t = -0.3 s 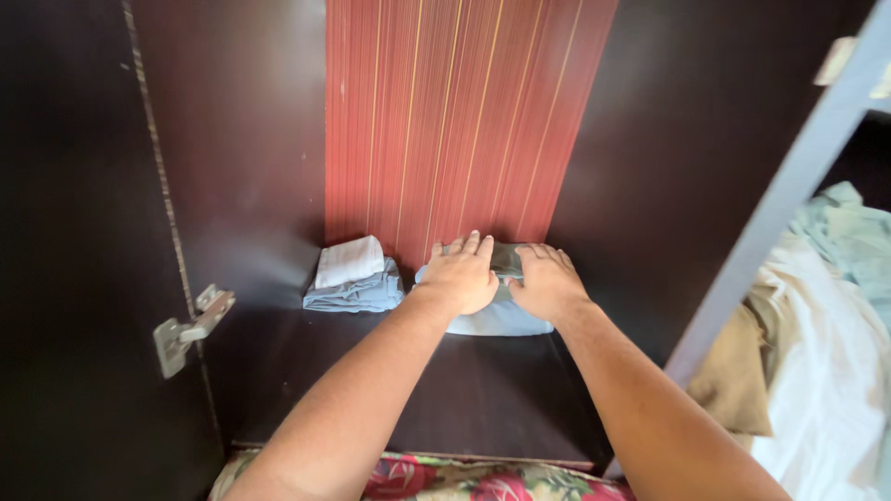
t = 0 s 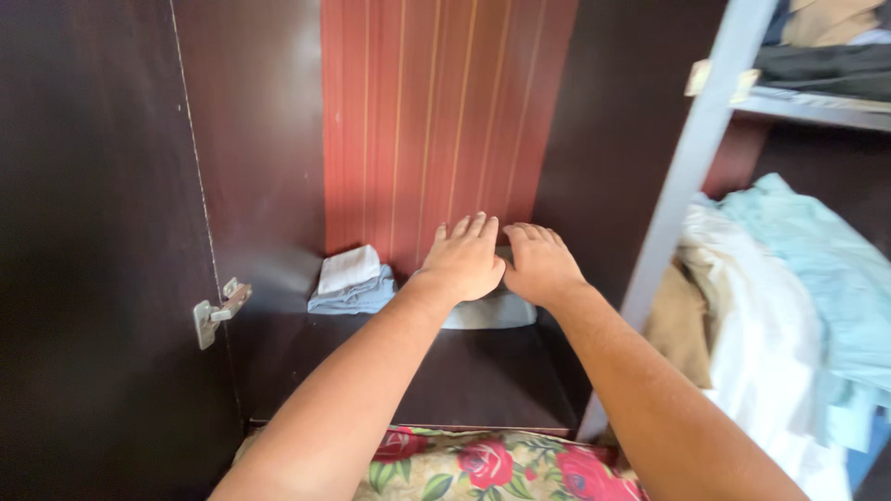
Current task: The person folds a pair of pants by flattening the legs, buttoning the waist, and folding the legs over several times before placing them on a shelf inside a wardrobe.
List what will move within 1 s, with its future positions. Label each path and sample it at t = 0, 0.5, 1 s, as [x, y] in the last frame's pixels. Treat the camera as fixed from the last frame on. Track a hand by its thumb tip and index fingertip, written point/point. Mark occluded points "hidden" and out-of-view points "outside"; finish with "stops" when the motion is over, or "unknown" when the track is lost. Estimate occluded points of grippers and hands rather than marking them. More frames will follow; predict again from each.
left hand: [497, 263]/[490, 218] [625, 276]/[639, 214] [730, 327]/[753, 293]
right hand: [504, 261]/[509, 227] [627, 275]/[638, 238] [695, 330]/[711, 293]

